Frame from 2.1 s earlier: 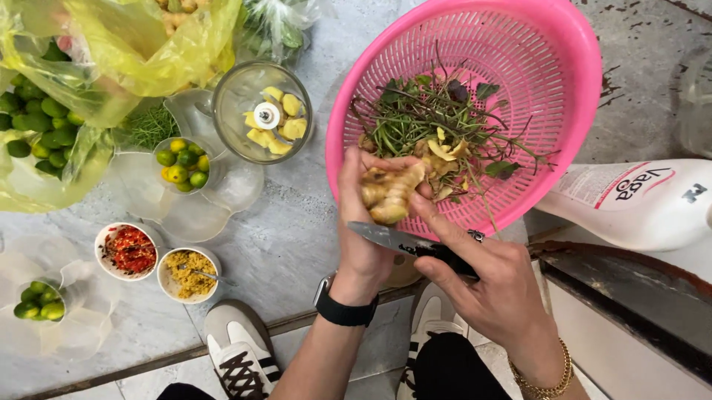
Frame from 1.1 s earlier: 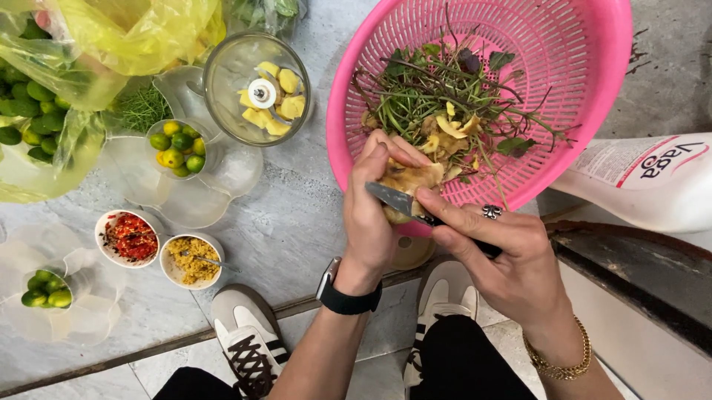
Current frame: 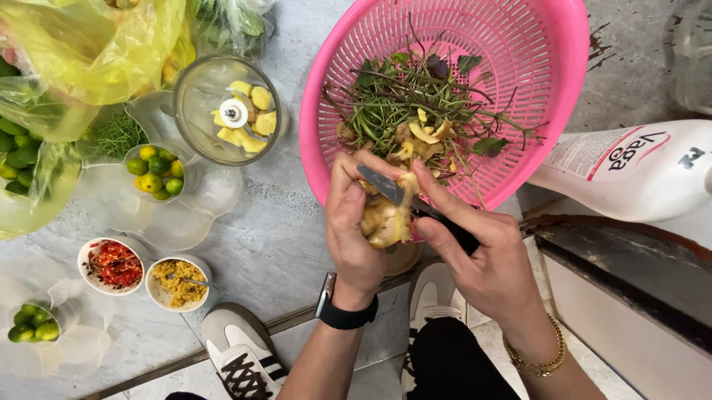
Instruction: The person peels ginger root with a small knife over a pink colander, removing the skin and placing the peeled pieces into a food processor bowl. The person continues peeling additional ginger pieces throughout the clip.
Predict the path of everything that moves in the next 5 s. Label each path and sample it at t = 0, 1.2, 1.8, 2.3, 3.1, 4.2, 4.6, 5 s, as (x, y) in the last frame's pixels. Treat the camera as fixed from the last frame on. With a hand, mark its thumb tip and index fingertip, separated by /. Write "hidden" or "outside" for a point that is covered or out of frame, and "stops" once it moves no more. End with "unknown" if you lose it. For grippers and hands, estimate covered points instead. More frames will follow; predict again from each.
knobby ginger root piece: (386, 214) (376, 200) (371, 188) (374, 176) (374, 168) (365, 185) (372, 185) (378, 187)
small black-handled knife: (416, 203) (415, 196) (447, 160) (434, 195) (409, 223) (392, 233) (396, 226) (401, 215)
left hand: (358, 189)/(382, 187) (338, 173)/(363, 174) (336, 158)/(375, 164) (326, 142)/(368, 141) (332, 147)/(374, 123) (307, 165)/(369, 149) (320, 167)/(376, 152) (322, 170)/(376, 153)
right hand: (420, 225)/(420, 170) (416, 215)/(416, 169) (451, 180)/(446, 131) (443, 209)/(438, 144) (415, 241)/(407, 191) (399, 247)/(391, 208) (406, 236)/(397, 196) (407, 233)/(407, 171)

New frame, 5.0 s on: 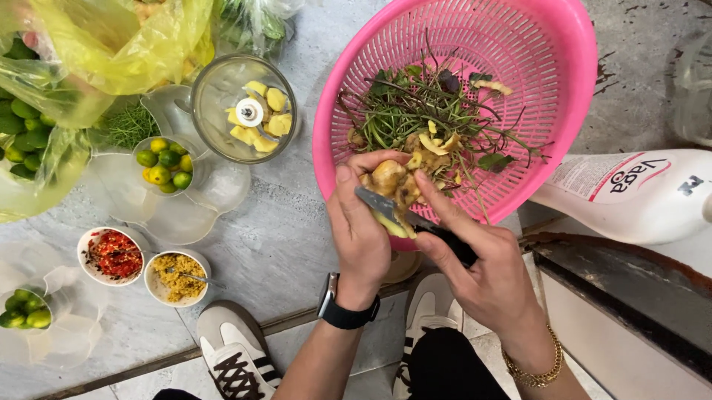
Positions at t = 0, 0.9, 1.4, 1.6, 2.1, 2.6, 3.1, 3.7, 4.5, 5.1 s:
knobby ginger root piece: (393, 192) (402, 193) (392, 184) (391, 188) (394, 189) (391, 189) (397, 193) (412, 195) (393, 181) (396, 184)
small black-handled knife: (414, 221) (466, 201) (412, 237) (408, 242) (413, 225) (411, 235) (414, 220) (445, 183) (410, 228) (412, 225)
left hand: (341, 172)/(393, 160) (352, 171)/(391, 149) (349, 152)/(383, 154) (352, 154)/(383, 159) (352, 163)/(385, 164) (350, 161)/(381, 165) (357, 175)/(386, 165) (376, 177)/(401, 172) (370, 152)/(400, 154) (383, 158)/(393, 162)
right hand: (419, 239)/(422, 179) (476, 188)/(439, 164) (415, 250)/(431, 176) (412, 255)/(427, 175) (416, 242)/(427, 183) (415, 251)/(421, 180) (418, 235)/(426, 185) (443, 196)/(440, 157) (413, 242)/(424, 176) (417, 239)/(423, 174)

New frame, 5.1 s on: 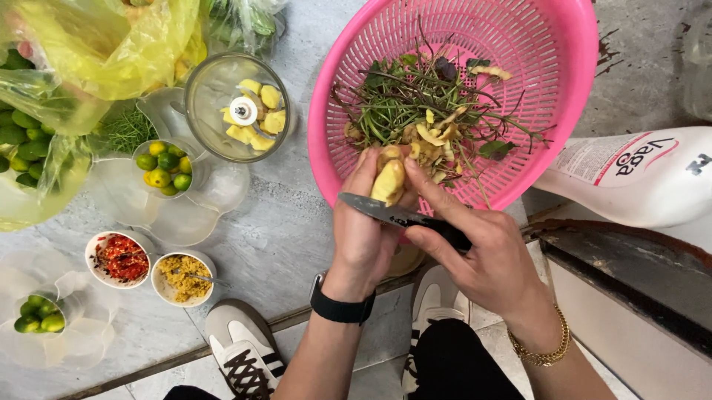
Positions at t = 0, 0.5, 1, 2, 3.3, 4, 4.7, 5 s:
knobby ginger root piece: (389, 178) (399, 186) (405, 191) (397, 169) (387, 169) (389, 174) (393, 189) (391, 190)
small black-handled knife: (406, 219) (409, 207) (422, 193) (410, 215) (457, 178) (410, 217) (407, 209) (407, 205)
left hand: (375, 152)/(386, 156) (392, 163)/(421, 162) (404, 173)/(405, 187) (373, 149)/(422, 148) (348, 143)/(411, 129) (345, 147)/(417, 135) (364, 163)/(423, 162) (374, 158)/(435, 167)
right hand: (412, 233)/(415, 167) (418, 216)/(423, 173) (430, 208)/(431, 172) (413, 231)/(419, 175) (465, 187)/(466, 137) (418, 233)/(414, 178) (422, 221)/(418, 181) (421, 215)/(418, 178)

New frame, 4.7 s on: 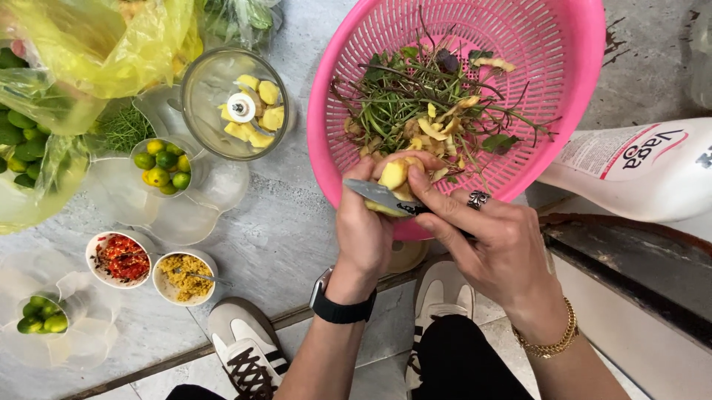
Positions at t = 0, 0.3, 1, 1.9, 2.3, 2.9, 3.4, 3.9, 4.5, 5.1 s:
knobby ginger root piece: (395, 186) (393, 187) (392, 178) (389, 185) (388, 188) (386, 190) (395, 181) (387, 169) (399, 165) (400, 170)
small black-handled knife: (409, 207) (409, 202) (420, 209) (413, 223) (413, 216) (413, 204) (462, 174) (460, 167) (415, 207) (423, 190)
left hand: (364, 159)/(425, 157) (375, 154)/(438, 162) (352, 143)/(409, 149) (351, 153)/(394, 160) (349, 157)/(394, 164) (354, 155)/(392, 163) (352, 150)/(397, 157) (315, 144)/(398, 129) (367, 145)/(399, 138) (363, 157)/(393, 144)
right hand: (424, 218)/(421, 178) (423, 212)/(420, 175) (426, 226)/(440, 153) (419, 242)/(423, 174) (423, 235)/(420, 181) (422, 218)/(416, 173) (468, 182)/(469, 225) (470, 188)/(454, 139) (423, 226)/(428, 167) (431, 206)/(426, 163)

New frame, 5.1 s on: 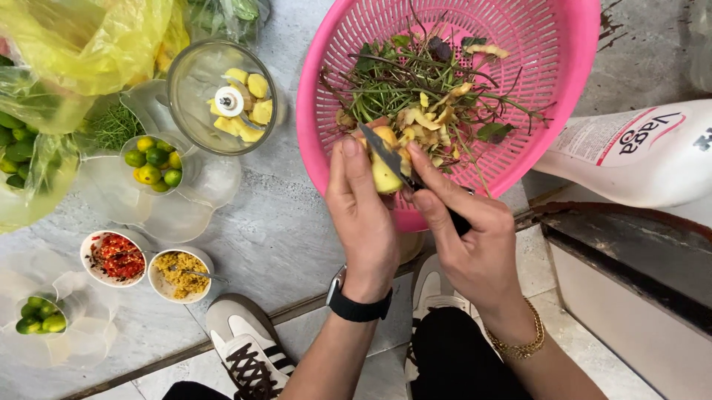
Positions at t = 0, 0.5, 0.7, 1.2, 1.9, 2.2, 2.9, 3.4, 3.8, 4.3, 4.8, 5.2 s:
knobby ginger root piece: (388, 161) (387, 164) (387, 164) (392, 163) (393, 165) (398, 172) (402, 170) (363, 159) (385, 165) (392, 165) (364, 163) (368, 166)
small black-handled knife: (411, 180) (414, 194) (409, 199) (400, 205) (410, 190) (416, 200) (424, 188) (470, 170) (395, 212) (396, 202) (443, 175) (431, 175)
left hand: (350, 148)/(380, 135) (356, 136)/(388, 135) (357, 138)/(387, 139) (358, 139)/(383, 146) (367, 141)/(393, 150) (381, 139)/(401, 152) (375, 140)/(393, 146) (336, 127)/(372, 132) (351, 131)/(401, 133) (382, 158)/(404, 157) (329, 134)/(387, 141) (322, 138)/(384, 141)
right hand: (419, 196)/(414, 153) (417, 210)/(416, 153) (415, 220)/(411, 168) (405, 223)/(423, 161) (422, 204)/(423, 164) (423, 219)/(416, 169) (436, 202)/(422, 163) (486, 158)/(453, 185) (400, 230)/(400, 172) (405, 215)/(401, 176) (452, 173)/(446, 208) (410, 203)/(440, 134)

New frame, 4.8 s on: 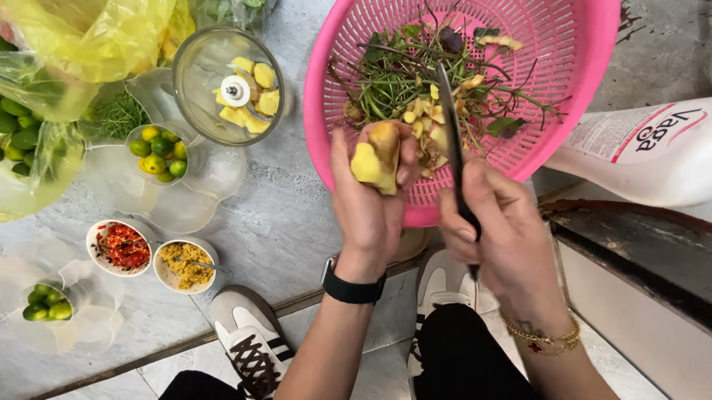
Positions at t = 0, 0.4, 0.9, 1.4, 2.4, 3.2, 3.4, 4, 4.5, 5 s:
knobby ginger root piece: (376, 158) (381, 161) (378, 170) (388, 170) (398, 182) (398, 179) (398, 181) (394, 182) (398, 176) (387, 171)
small black-handled knife: (458, 172) (446, 172) (429, 186) (400, 208) (409, 195) (410, 185) (413, 184) (436, 177) (496, 162) (441, 185)
left hand: (340, 128)/(401, 136) (334, 132)/(398, 136) (333, 138)/(400, 136) (344, 152)/(403, 150) (362, 164)/(409, 152) (355, 161)/(407, 144) (360, 163)/(401, 144) (356, 149)/(393, 152) (359, 140)/(417, 145) (360, 147)/(401, 141)
right hand: (468, 170)/(461, 206) (423, 201)/(455, 130) (450, 215)/(452, 126) (408, 227)/(420, 152) (420, 216)/(427, 157) (419, 204)/(426, 152) (426, 202)/(424, 154) (443, 196)/(461, 127) (461, 177)/(462, 151) (465, 200)/(458, 124)

